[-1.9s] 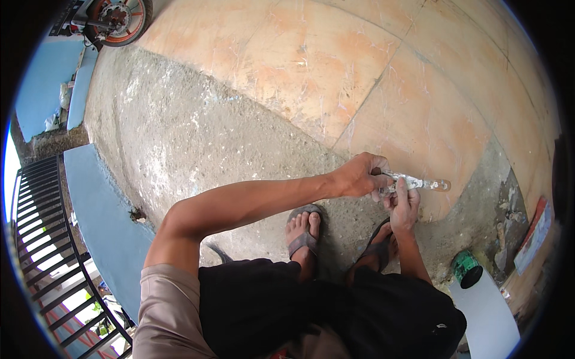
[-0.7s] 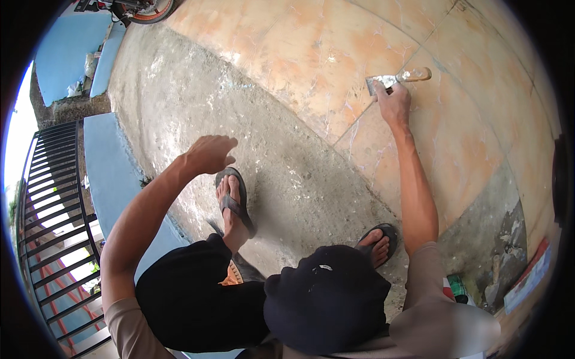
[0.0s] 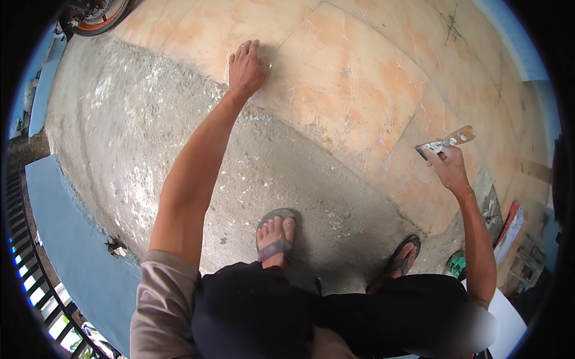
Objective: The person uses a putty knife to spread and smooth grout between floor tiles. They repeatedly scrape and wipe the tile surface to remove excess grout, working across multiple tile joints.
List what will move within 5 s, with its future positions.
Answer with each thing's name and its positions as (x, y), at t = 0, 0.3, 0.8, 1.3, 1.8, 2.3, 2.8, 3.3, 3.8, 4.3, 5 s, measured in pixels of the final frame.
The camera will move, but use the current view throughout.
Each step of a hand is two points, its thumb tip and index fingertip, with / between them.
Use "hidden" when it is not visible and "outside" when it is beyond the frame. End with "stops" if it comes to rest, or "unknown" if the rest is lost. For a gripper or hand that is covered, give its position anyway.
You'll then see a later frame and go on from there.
putty knife with wooden handle: (445, 143) (463, 93) (417, 114) (379, 138) (405, 140) (392, 147) (389, 111) (361, 122) (346, 96) (295, 21) (321, 76)
left hand: (263, 60)/(255, 43) (260, 62)/(250, 47) (259, 62)/(250, 46) (258, 60)/(249, 44) (258, 61)/(247, 45) (256, 63)/(246, 48) (259, 65)/(249, 49) (253, 67)/(242, 51) (235, 81)/(220, 66) stops
right hand: (425, 149)/(425, 152) (444, 110)/(446, 113) (391, 116)/(392, 118) (359, 141)/(361, 143) (376, 149)/(376, 150) (371, 147)/(371, 149) (364, 114)/(365, 119) (342, 131)/(346, 131) (321, 108)/(326, 111) (278, 40)/(282, 41) (302, 90)/(306, 92)

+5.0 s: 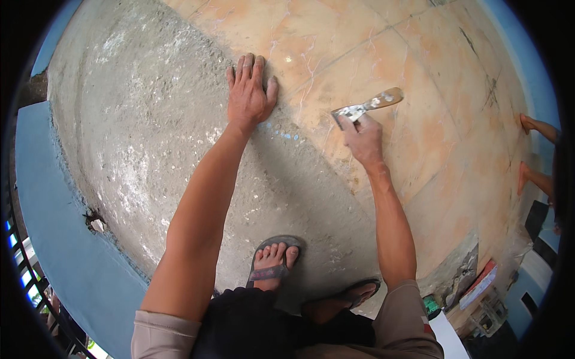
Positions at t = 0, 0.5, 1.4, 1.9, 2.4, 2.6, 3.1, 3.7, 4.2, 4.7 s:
putty knife with wooden handle: (367, 107) (355, 116) (361, 105) (346, 103) (334, 120) (348, 107) (344, 129) (363, 152) (378, 143) (381, 145)
right hand: (342, 115)/(344, 117) (333, 127)/(335, 125) (327, 123)/(329, 121) (320, 120)/(321, 118) (313, 125)/(318, 126) (322, 120)/(327, 122) (324, 136)/(330, 139) (339, 151)/(346, 155) (353, 153)/(356, 153) (358, 161)/(360, 162)

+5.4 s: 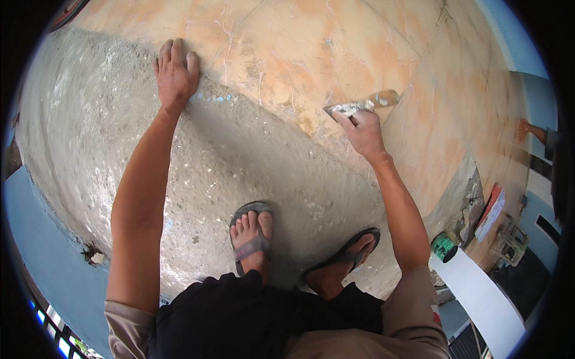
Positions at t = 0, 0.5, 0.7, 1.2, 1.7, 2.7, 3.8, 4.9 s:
putty knife with wooden handle: (362, 106) (358, 126) (367, 138) (374, 132) (370, 129) (397, 136) (430, 212) (406, 180)
left hand: (191, 53)/(177, 38) (190, 53)/(177, 37) (195, 45)/(181, 28) (227, 37)/(215, 18) (227, 40)/(214, 21) (304, 113)/(306, 87) (359, 124)/(372, 109) (384, 192)/(373, 190)
right hand: (335, 119)/(338, 119) (332, 135)/(336, 138) (344, 141)/(346, 144) (346, 140)/(347, 141) (347, 134)/(349, 132) (357, 148)/(356, 145) (418, 210)/(415, 202) (426, 179)/(413, 170)

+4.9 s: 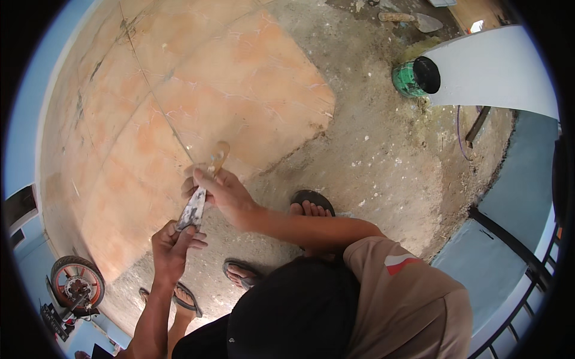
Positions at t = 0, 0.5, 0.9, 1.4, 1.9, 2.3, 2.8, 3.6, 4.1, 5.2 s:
putty knife with wooden handle: (203, 187) (299, 104) (328, 95) (334, 96) (337, 94) (330, 101) (324, 107) (318, 91) (307, 94) (281, 105)
left hand: (191, 227)/(196, 228) (216, 232)/(213, 231) (211, 228)/(208, 218) (209, 231)/(206, 221) (208, 231)/(206, 222) (209, 233)/(208, 224) (210, 231)/(209, 223) (213, 230)/(210, 220) (203, 219)/(201, 199) (200, 218)/(198, 185)
right hand: (193, 179)/(187, 187) (284, 87)/(287, 101) (318, 70)/(325, 89) (327, 72)/(331, 88) (334, 72)/(337, 89) (328, 75)/(331, 90) (321, 79)/(326, 97) (310, 73)/(318, 86) (292, 87)/(301, 99) (259, 116)/(272, 125)

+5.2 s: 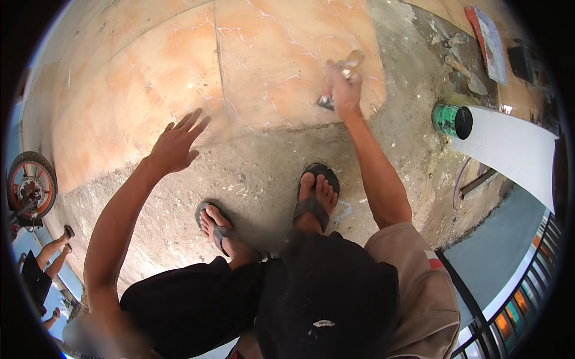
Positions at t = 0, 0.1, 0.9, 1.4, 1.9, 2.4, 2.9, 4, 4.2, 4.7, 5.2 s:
putty knife with wooden handle: (340, 81) (315, 103) (316, 96) (297, 88) (373, 74) (336, 111) (297, 111) (301, 109) (272, 130) (276, 124) (309, 106)
right hand: (312, 79)/(321, 94) (301, 82)/(310, 95) (300, 84)/(305, 95) (272, 89)/(285, 98) (348, 77)/(353, 73) (331, 109)/(338, 102) (288, 114)/(291, 101) (282, 114)/(293, 108) (263, 128)/(273, 119) (268, 128)/(274, 117) (282, 114)/(291, 106)

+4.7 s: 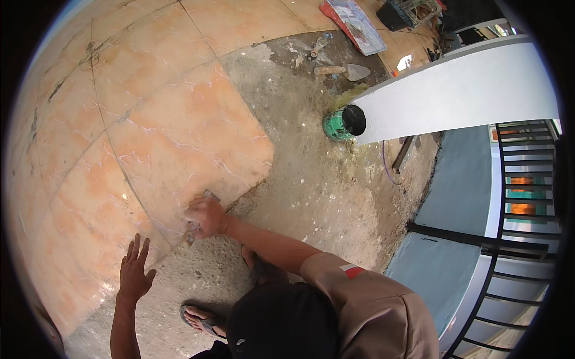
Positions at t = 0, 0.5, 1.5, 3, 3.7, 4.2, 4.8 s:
putty knife with wooden handle: (197, 220) (213, 192) (199, 216) (256, 147) (241, 157) (238, 159) (228, 152)
left hand: (152, 275)/(145, 240) (153, 273)/(146, 239) (152, 273)/(146, 239) (151, 270)/(146, 236) (151, 271)/(146, 236) (157, 267)/(152, 236) (155, 262)/(152, 232)
right hand: (193, 225)/(192, 215) (197, 210)/(200, 199) (192, 215)/(195, 208) (245, 124)/(249, 138) (229, 136)/(236, 150) (224, 138)/(231, 154) (213, 135)/(220, 148)

